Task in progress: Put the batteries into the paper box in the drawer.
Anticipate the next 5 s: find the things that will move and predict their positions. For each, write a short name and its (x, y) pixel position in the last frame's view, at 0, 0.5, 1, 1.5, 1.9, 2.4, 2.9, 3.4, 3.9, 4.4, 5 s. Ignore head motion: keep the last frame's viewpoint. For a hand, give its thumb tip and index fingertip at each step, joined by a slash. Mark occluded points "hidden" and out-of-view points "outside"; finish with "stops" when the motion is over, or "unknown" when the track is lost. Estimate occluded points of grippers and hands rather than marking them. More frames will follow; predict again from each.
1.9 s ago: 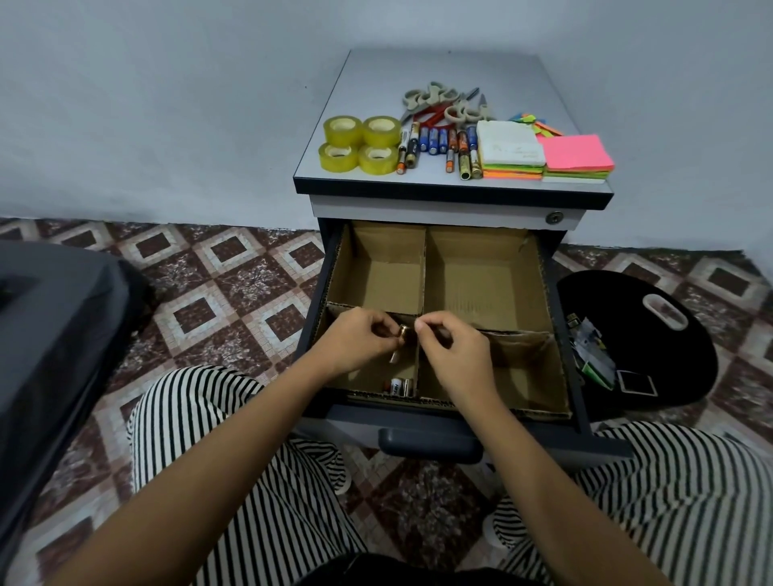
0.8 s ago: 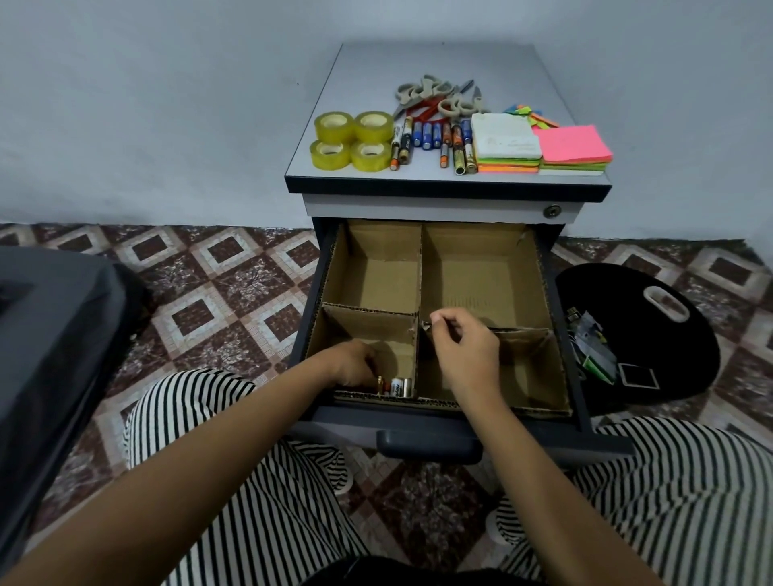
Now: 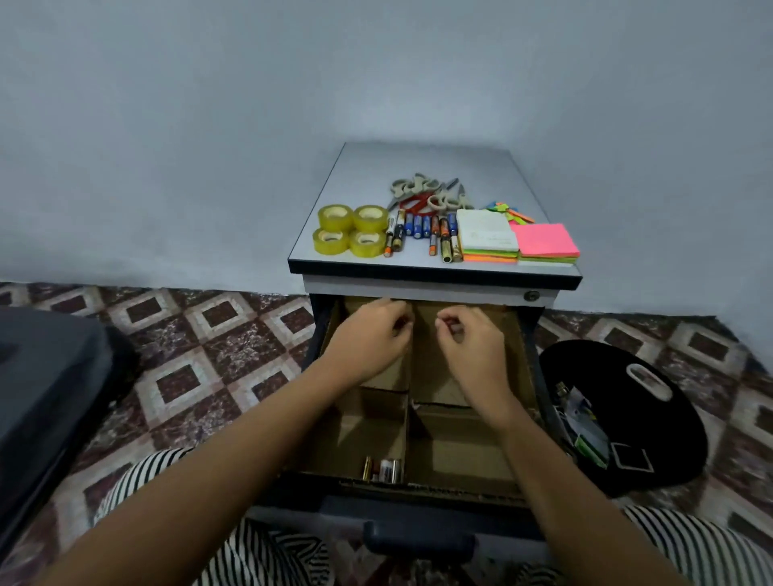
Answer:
black and gold battery: (446, 249) (438, 278) (429, 312) (418, 353) (363, 440) (360, 464) stops
gold battery: (457, 248) (453, 277) (448, 310) (443, 348) (398, 417) (401, 421) stops
small silver battery: hidden hidden hidden hidden hidden hidden hidden hidden hidden (388, 438) (390, 456)
left hand: (412, 319)/(412, 319) (446, 266)/(448, 239) (443, 276)/(444, 259) (417, 341)/(417, 341) (370, 416)/(370, 418) (362, 451)/(360, 439) (369, 448)/(366, 430) (383, 463)/(383, 454) (382, 461)/(385, 454) (380, 419)/(385, 420) (360, 428)/(356, 429)
right hand: (437, 321)/(436, 312) (452, 266)/(455, 240) (462, 272)/(461, 256) (455, 337)/(455, 320) (410, 404)/(411, 393) stops

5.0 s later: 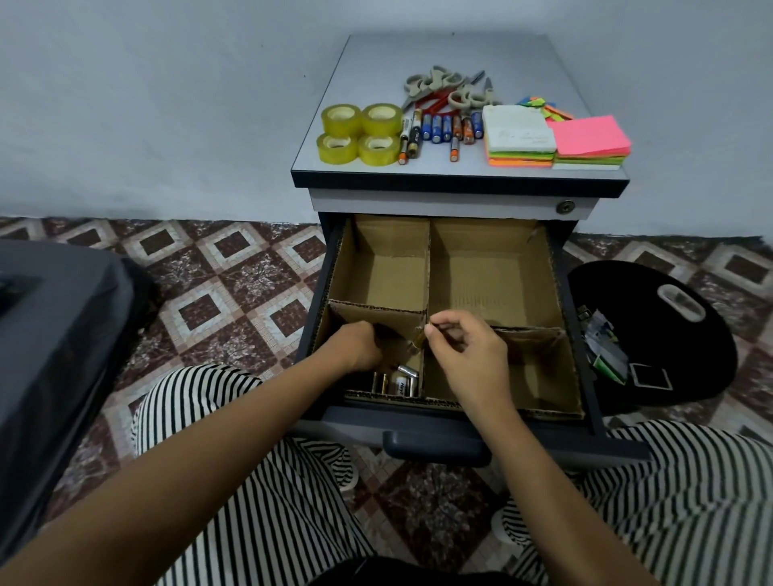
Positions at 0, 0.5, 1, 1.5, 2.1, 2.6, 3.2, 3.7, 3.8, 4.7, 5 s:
gold battery: (418, 342) (417, 342) (418, 342) (413, 338) (378, 348) (371, 382) stops
black battery: (414, 143) (414, 143) (414, 143) (414, 143) (414, 143) (414, 143) (414, 143) (414, 143) (415, 146) (418, 185) (419, 200)
thin gray and orange battery: (454, 150) (454, 150) (454, 150) (454, 150) (454, 150) (454, 150) (454, 150) (454, 150) (454, 150) (448, 173) (445, 181)
left hand: (376, 349)/(372, 350) (381, 363)/(381, 370) (379, 365)/(394, 364) (406, 335)/(423, 322) (385, 348)/(386, 327) (367, 372)/(364, 358) (391, 343)/(390, 335) (412, 203)/(420, 172) (412, 188)/(415, 151) (409, 192)/(422, 162) (410, 177)/(410, 166)
right hand: (427, 328)/(427, 317) (426, 329)/(426, 318) (427, 329)/(427, 319) (420, 333)/(419, 322) (425, 329)/(418, 325) (431, 325)/(422, 325) (424, 331)/(415, 327) (450, 180)/(450, 157) (451, 174)/(448, 144) (460, 184)/(452, 167) (458, 180)/(454, 169)

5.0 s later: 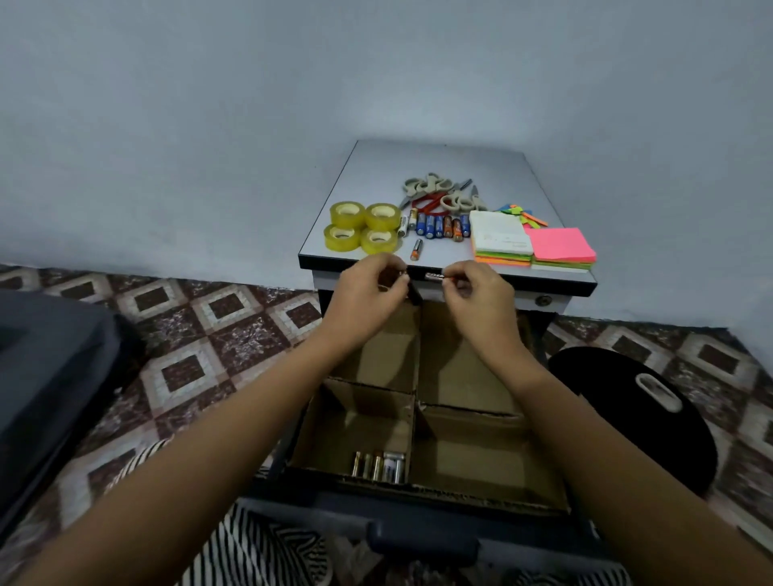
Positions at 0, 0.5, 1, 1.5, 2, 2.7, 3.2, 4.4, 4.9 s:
black battery: (412, 291) (363, 449) hidden hidden hidden hidden hidden (347, 466) (347, 466)
thin gray and orange battery: (436, 277) (404, 419) (404, 427) (404, 426) (404, 426) (394, 451) (395, 452) (386, 450) (386, 450)
left hand: (406, 273)/(406, 263) (369, 423)/(372, 423) (353, 443)/(350, 431) (360, 439)/(354, 435) (402, 431)/(410, 425) (387, 446)/(389, 438) (386, 444)/(393, 433) (448, 243)/(441, 219) (441, 263)/(438, 243)
right hand: (448, 278)/(444, 267) (413, 418)/(412, 406) (413, 423)/(412, 413) (415, 422)/(412, 412) (412, 423)/(408, 411) (419, 416)/(414, 410) (417, 419)/(412, 414) (458, 253)/(458, 227) (462, 258)/(460, 240)

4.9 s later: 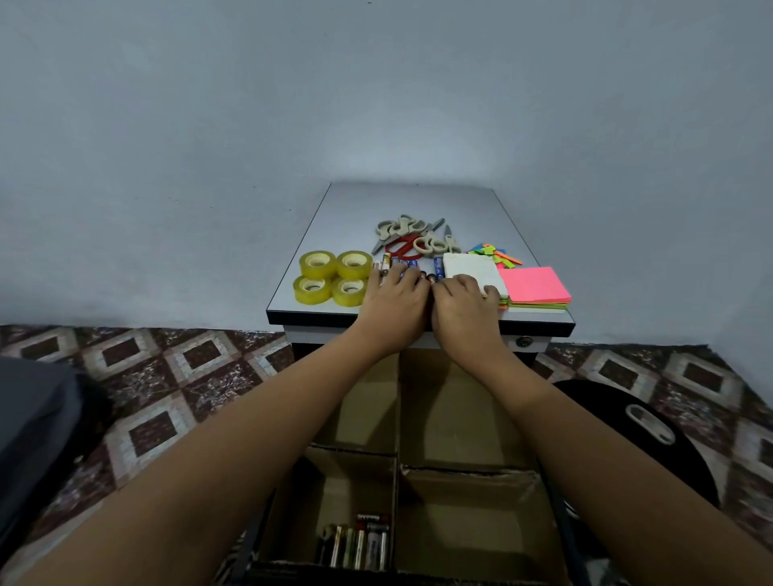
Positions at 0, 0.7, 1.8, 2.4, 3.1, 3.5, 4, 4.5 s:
orange and black battery: hidden (444, 312) (372, 499) (372, 500) (310, 517) (303, 531) (300, 538) (300, 541)
left hand: (417, 308)/(413, 288) (421, 314)/(420, 303) (323, 507)/(326, 499) (331, 511)/(332, 490) (286, 455)/(287, 419) stops
right hand: (438, 303)/(435, 284) (437, 313)/(439, 299) (381, 478)/(380, 466) (383, 477)/(380, 467) (315, 487)/(314, 485) (311, 509)/(311, 511) (316, 520)/(315, 528) (331, 505)/(318, 496)

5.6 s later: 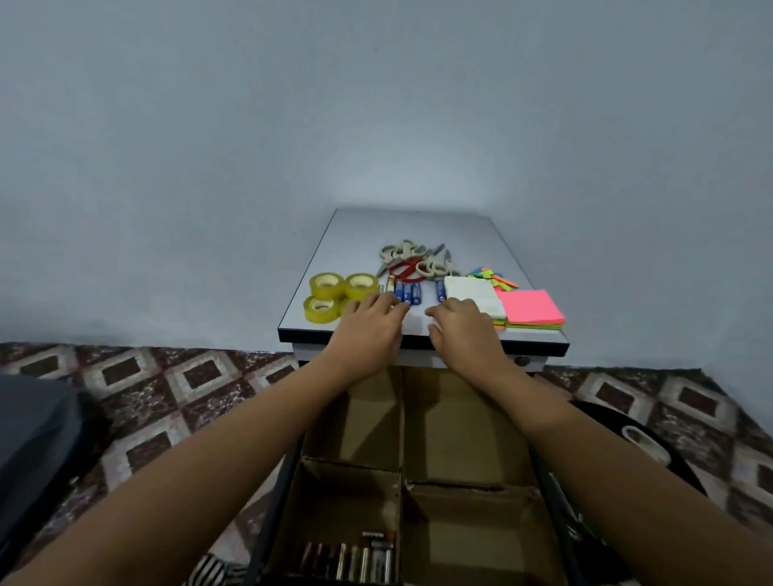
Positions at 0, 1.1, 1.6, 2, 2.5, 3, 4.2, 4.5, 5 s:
blue battery: (407, 292) (417, 304) (424, 320) (365, 455) hidden hidden hidden (300, 550) (300, 550)
blue battery: (417, 292) (427, 304) (436, 320) (408, 447) (383, 508) (384, 508) (385, 507) (386, 507) (326, 497)
left hand: (399, 325)/(405, 299) (417, 339)/(408, 320) (422, 325)/(420, 315) (364, 441)/(365, 438) (333, 517)/(341, 504) (316, 510)/(322, 504) (319, 512)/(317, 511) (328, 485)/(339, 471) (304, 485)/(289, 432)
right hand: (428, 319)/(425, 303) (422, 325)/(426, 306) (435, 330)/(437, 315) (413, 441)/(413, 423) (387, 498)/(389, 481) (387, 497)/(388, 481) (387, 497)/(389, 482) (389, 497)/(391, 475) (323, 503)/(312, 485)

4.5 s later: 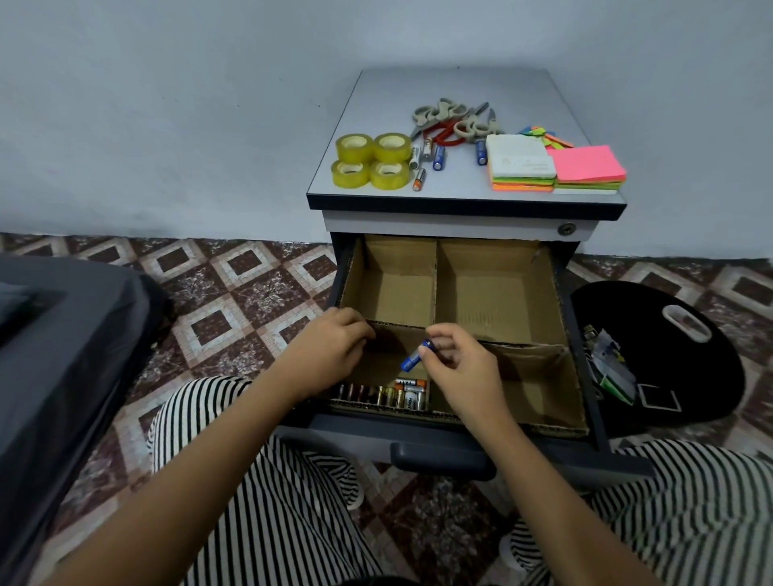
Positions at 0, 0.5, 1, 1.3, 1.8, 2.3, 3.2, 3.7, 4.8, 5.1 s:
blue battery: (417, 356) (361, 350) (357, 369) (355, 379) (351, 379) (357, 379) stops
blue battery: (438, 158) (438, 158) (438, 158) (438, 158) (438, 158) (438, 158) (441, 157) (442, 157) (450, 186) (452, 184)
blue battery: (481, 152) (481, 152) (481, 152) (481, 152) (481, 152) (481, 152) (481, 152) (477, 154) (477, 183) (475, 185)
left hand: (363, 339)/(373, 329) (341, 340)/(325, 297) (329, 322)/(330, 318) (329, 322)/(330, 321) (330, 323)/(329, 322) (334, 324)/(318, 296) (454, 166)/(448, 147) (455, 175)/(452, 172) (425, 214)/(441, 189) (431, 215)/(442, 189)
right hand: (420, 348)/(422, 330) (359, 353)/(348, 340) (361, 372)/(360, 370) (364, 376)/(366, 379) (362, 371)/(362, 378) (364, 337)/(355, 325) (472, 169)/(479, 146) (465, 172)/(468, 161) (511, 234)/(486, 199) (509, 239)/(483, 201)

